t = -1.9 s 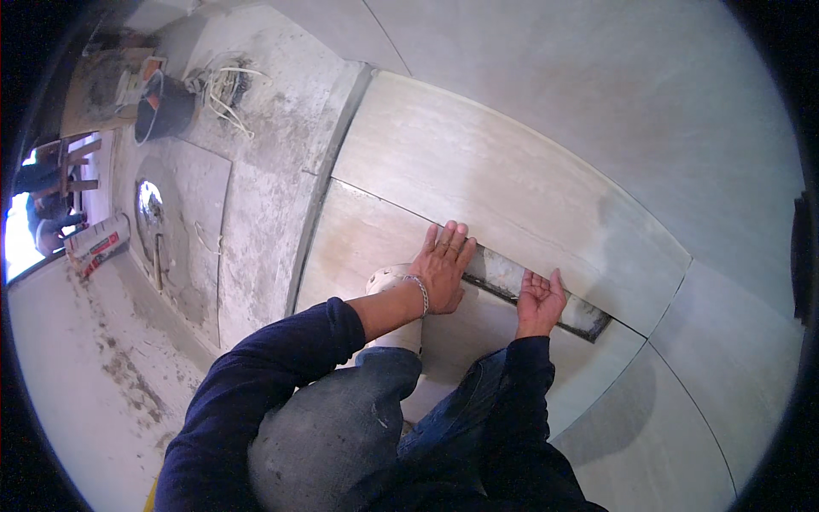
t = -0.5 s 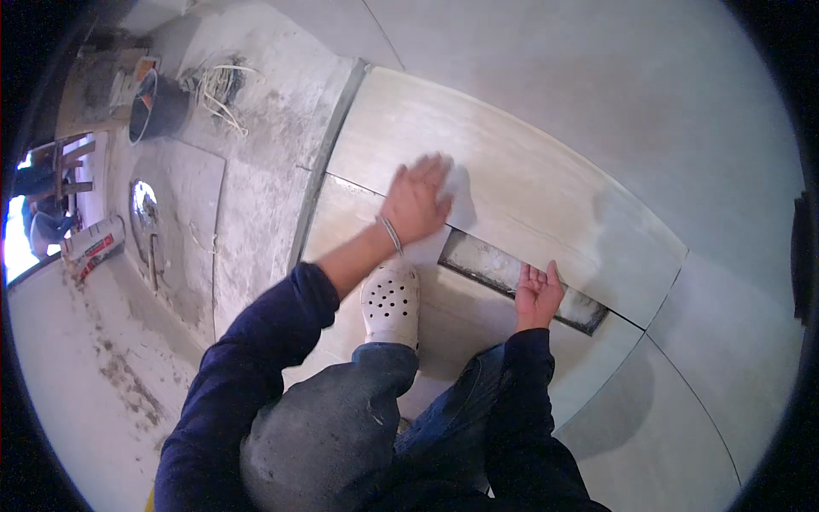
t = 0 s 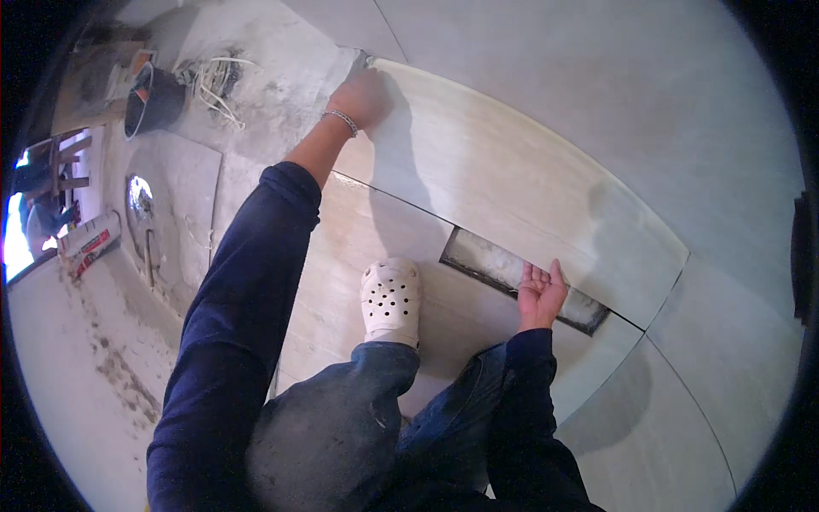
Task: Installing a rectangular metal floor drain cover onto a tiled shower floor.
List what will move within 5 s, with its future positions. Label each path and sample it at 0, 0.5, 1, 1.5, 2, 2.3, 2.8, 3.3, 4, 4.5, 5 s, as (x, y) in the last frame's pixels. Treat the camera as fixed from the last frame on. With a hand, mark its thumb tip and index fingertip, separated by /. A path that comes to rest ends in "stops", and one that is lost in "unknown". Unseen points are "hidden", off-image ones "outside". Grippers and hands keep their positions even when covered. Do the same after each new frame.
large beige rectangular tile: (517, 184) (521, 183) (515, 185) (536, 195) (551, 206) (557, 206) (557, 205) (567, 211) (566, 209) (568, 212) (553, 206)
left hand: (384, 91)/(380, 74) (359, 96)/(355, 100) (353, 100)/(342, 99) (357, 105)/(355, 104) (366, 102)/(361, 83) (430, 124)/(435, 108) (480, 254)/(480, 250) (485, 228)/(491, 235) (493, 231)/(491, 234) (496, 234)/(493, 237) (494, 241)/(495, 240)
right hand: (558, 260)/(554, 258) (561, 257)/(555, 255) (550, 254)/(538, 253) (552, 253)/(530, 265) (553, 253)/(534, 269) (549, 254)/(531, 269) (587, 365)/(588, 375) (585, 372)/(582, 389) (584, 371)/(583, 389) (585, 372)/(582, 390) (575, 367)/(579, 372)

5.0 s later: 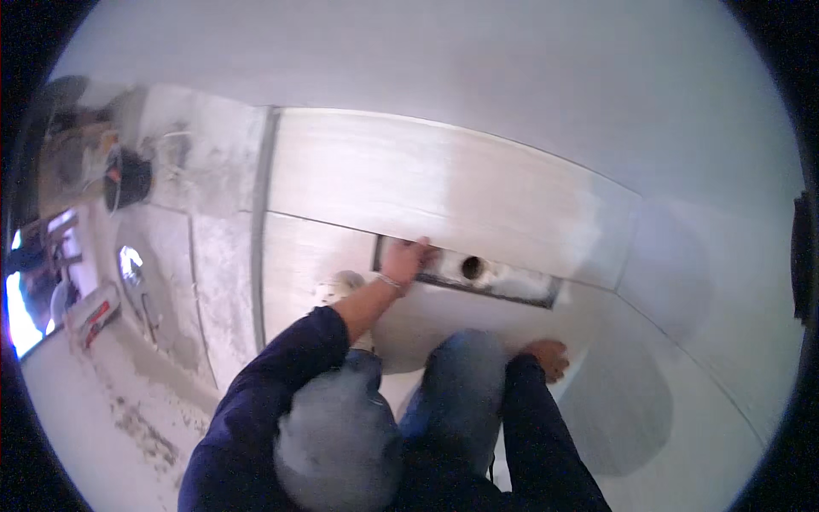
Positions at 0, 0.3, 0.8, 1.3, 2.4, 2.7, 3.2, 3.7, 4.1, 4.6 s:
large beige rectangular tile: (463, 189) (447, 181) (450, 179) (462, 191) (464, 193) (460, 190) (449, 188) (454, 176) stops
left hand: (418, 239)/(421, 238) (424, 233)/(427, 236) (424, 234)/(427, 238) (419, 239)/(424, 245) (421, 238)/(425, 244) (424, 238)/(427, 245) (414, 243)/(419, 250) (382, 323)/(379, 315) (385, 317)/(384, 311) (389, 310)/(386, 304)
right hand: (550, 340)/(557, 344) (558, 339)/(561, 352) (557, 341)/(561, 347) (556, 343)/(558, 353) (555, 346)/(558, 349) (553, 343)/(557, 347) (546, 335)/(554, 345) (562, 334)/(565, 349) (562, 327)/(571, 354) (540, 335)/(567, 340)

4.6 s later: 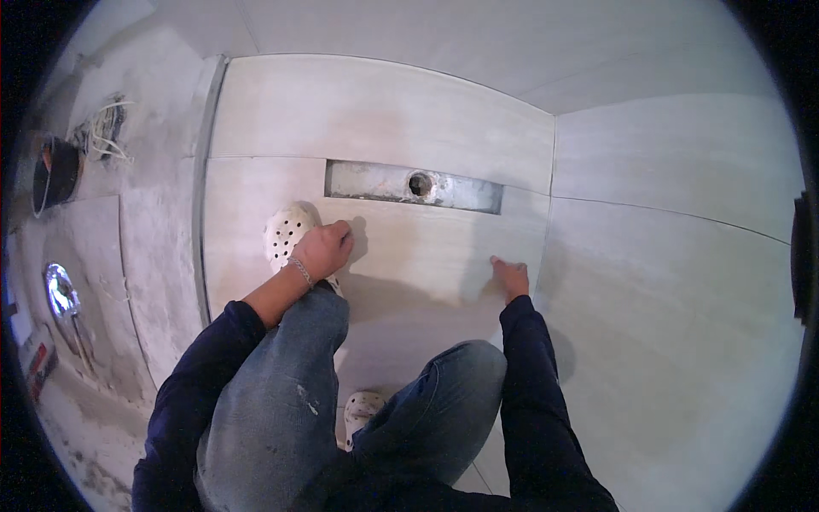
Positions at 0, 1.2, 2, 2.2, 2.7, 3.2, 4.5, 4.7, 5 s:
left hand: (352, 236)/(347, 232) (352, 226)/(347, 227) (357, 209)/(351, 211) (365, 182)/(365, 183) (357, 166)/(357, 167) (357, 166)/(355, 166) (368, 178)/(362, 165) (365, 176)/(360, 167) (372, 188)/(373, 183)
right hand: (496, 257)/(521, 262) (488, 267)/(503, 261) (488, 268)/(521, 267) (486, 268)/(527, 269) (482, 267)/(525, 269) (484, 268)/(525, 268) (490, 270)/(528, 267) (490, 269)/(523, 268) (488, 274)/(501, 265)

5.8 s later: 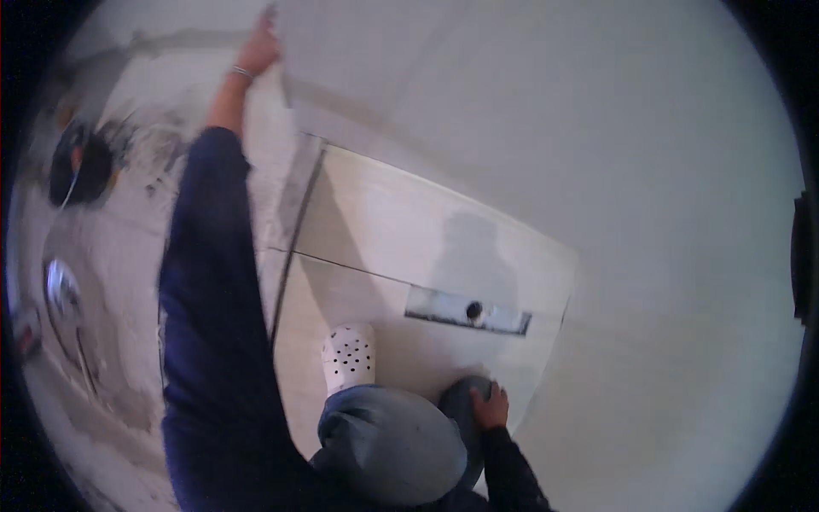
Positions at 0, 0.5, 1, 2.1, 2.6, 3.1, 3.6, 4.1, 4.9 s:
rectangular slotted metal drain cover: hidden (266, 33) (154, 224) (515, 315) (507, 318) (506, 320) (505, 321) (505, 325) (493, 321)
left hand: (306, 48)/(298, 31) (272, 19)/(253, 13) (172, 270)/(144, 217) (509, 339)/(528, 302) (500, 342)/(526, 310) (502, 346)/(525, 315) (506, 342)/(527, 313) (458, 350)/(473, 321) (426, 300)/(422, 295)
right hand: (483, 394)/(507, 386) (484, 399)/(507, 391) (492, 386)/(508, 376) (533, 384)/(531, 405) (532, 386)/(531, 406) (533, 385)/(532, 405) (532, 385)/(532, 405) (534, 388)/(533, 407) (548, 343)/(554, 341)

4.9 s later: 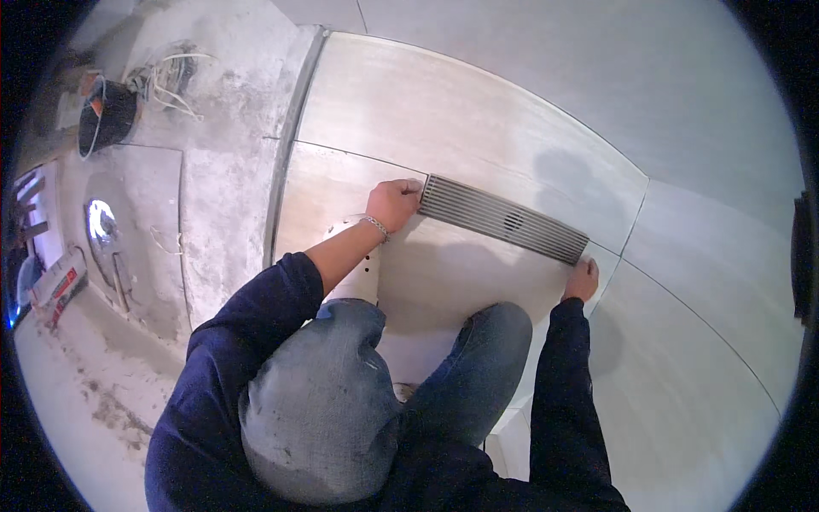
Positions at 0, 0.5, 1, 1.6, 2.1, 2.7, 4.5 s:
rectangular slotted metal drain cover: (507, 220) (503, 218) (502, 217) (510, 222) (529, 225) (522, 223) (498, 219)
left hand: (419, 191)/(418, 185) (425, 179)/(418, 187) (426, 179)/(414, 191) (419, 173)/(406, 182) (432, 170)/(419, 183) (412, 177)/(402, 191) (417, 209)/(420, 197)
right hand: (583, 259)/(591, 258) (583, 246)/(583, 246) (576, 245)/(579, 245) (578, 242)/(574, 249) (583, 249)/(580, 250) (575, 249)/(572, 257) (571, 336)/(575, 320)

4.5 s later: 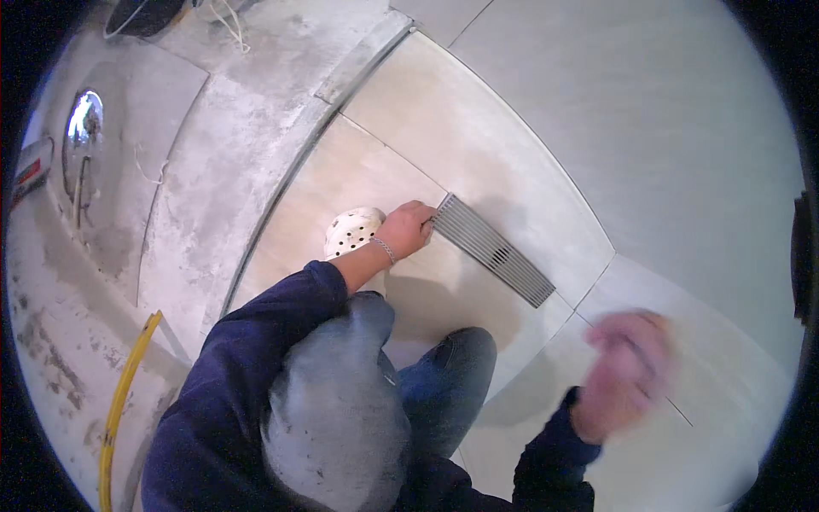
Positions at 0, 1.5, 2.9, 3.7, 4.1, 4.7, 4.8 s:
left hand: (429, 220)/(434, 210) (431, 219)/(434, 209) (424, 219)/(430, 209) (420, 217)/(424, 206) (408, 231)/(406, 214) (324, 155)/(319, 138) (328, 177)/(341, 144)
right hand: (607, 336)/(609, 327) (458, 355)/(471, 341) (458, 354)/(471, 339) (460, 355)/(473, 340) (460, 353)/(471, 339) (463, 345)/(471, 337) (464, 343)/(471, 333)

